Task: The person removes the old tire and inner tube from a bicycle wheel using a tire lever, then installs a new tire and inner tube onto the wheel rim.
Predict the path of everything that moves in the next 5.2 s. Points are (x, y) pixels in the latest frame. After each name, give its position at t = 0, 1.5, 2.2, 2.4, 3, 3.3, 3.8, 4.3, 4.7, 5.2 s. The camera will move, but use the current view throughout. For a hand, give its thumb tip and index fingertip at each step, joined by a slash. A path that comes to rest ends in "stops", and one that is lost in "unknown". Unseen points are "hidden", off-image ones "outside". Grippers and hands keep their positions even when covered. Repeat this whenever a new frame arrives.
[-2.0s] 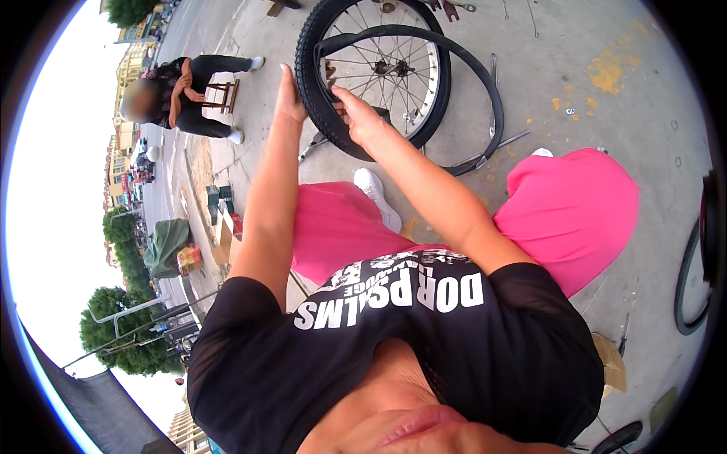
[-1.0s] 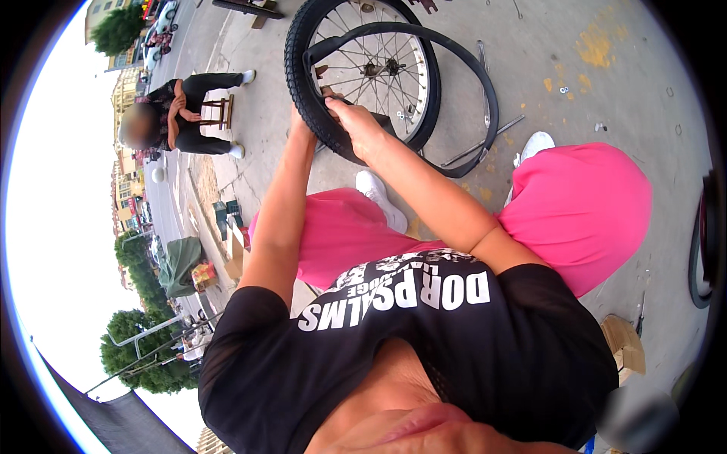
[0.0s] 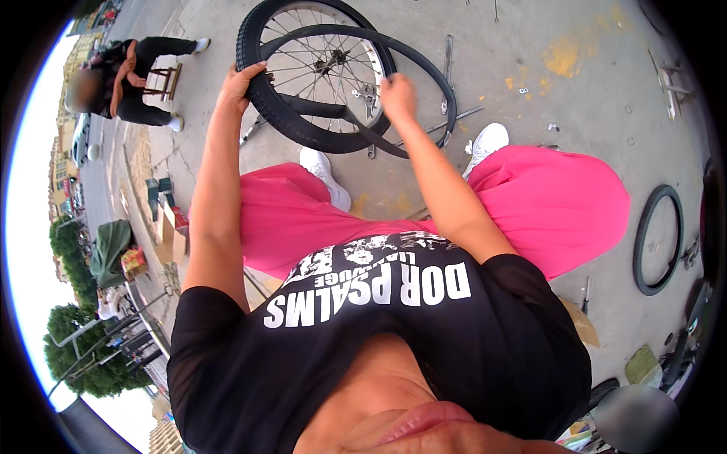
spoked bicycle wheel with black tire: (318, 70) (394, 76) (388, 81) (390, 82) (390, 79) (391, 80) (389, 81) (395, 84) stops
black rubber inner tube: (386, 74) (417, 67) (409, 71) (407, 72) (405, 70) (407, 70) (413, 71) (424, 77) (419, 83) (422, 86)
left hand: (264, 61)/(258, 62) (347, 108)/(354, 111) (378, 119)/(351, 126) (380, 120)/(351, 125) (390, 113)/(360, 123) (386, 107)/(357, 117) (408, 146)/(396, 126) (400, 161)/(393, 145) (388, 164)/(383, 142) (404, 162)/(403, 142)
right hand: (382, 81)/(392, 84) (474, 66)/(476, 69) (415, 100)/(419, 85) (417, 112)/(421, 105) (429, 114)/(430, 109) (426, 120)/(428, 113) (415, 125)/(418, 118) (403, 133)/(409, 133) (419, 139)/(418, 130) (415, 148)/(422, 140)

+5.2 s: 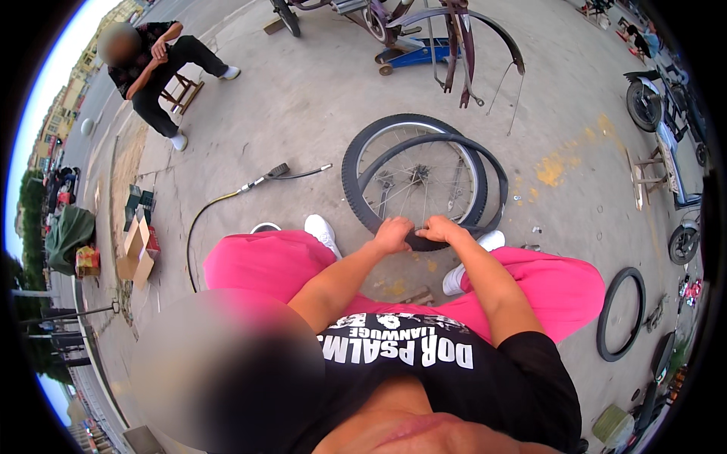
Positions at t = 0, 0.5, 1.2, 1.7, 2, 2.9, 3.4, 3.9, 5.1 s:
black rubber inner tube: (437, 184) (435, 186) (444, 187) (446, 178) (441, 173) (443, 180) (433, 177) (433, 166) (432, 160)
left hand: (408, 250)/(411, 231) (407, 251)/(407, 235) (402, 250)/(411, 233) (404, 247)/(408, 233) (404, 248)/(408, 235) (397, 259)/(396, 247) (409, 256)/(418, 233) (413, 255)/(421, 235) (417, 257)/(423, 243)
right hand: (419, 239)/(425, 232) (411, 248)/(411, 233) (444, 217)/(451, 213) (440, 220)/(444, 219) (444, 222)/(442, 220) (428, 254)/(433, 247) (443, 229)/(447, 225) (452, 218)/(450, 212) (463, 241)/(465, 230)

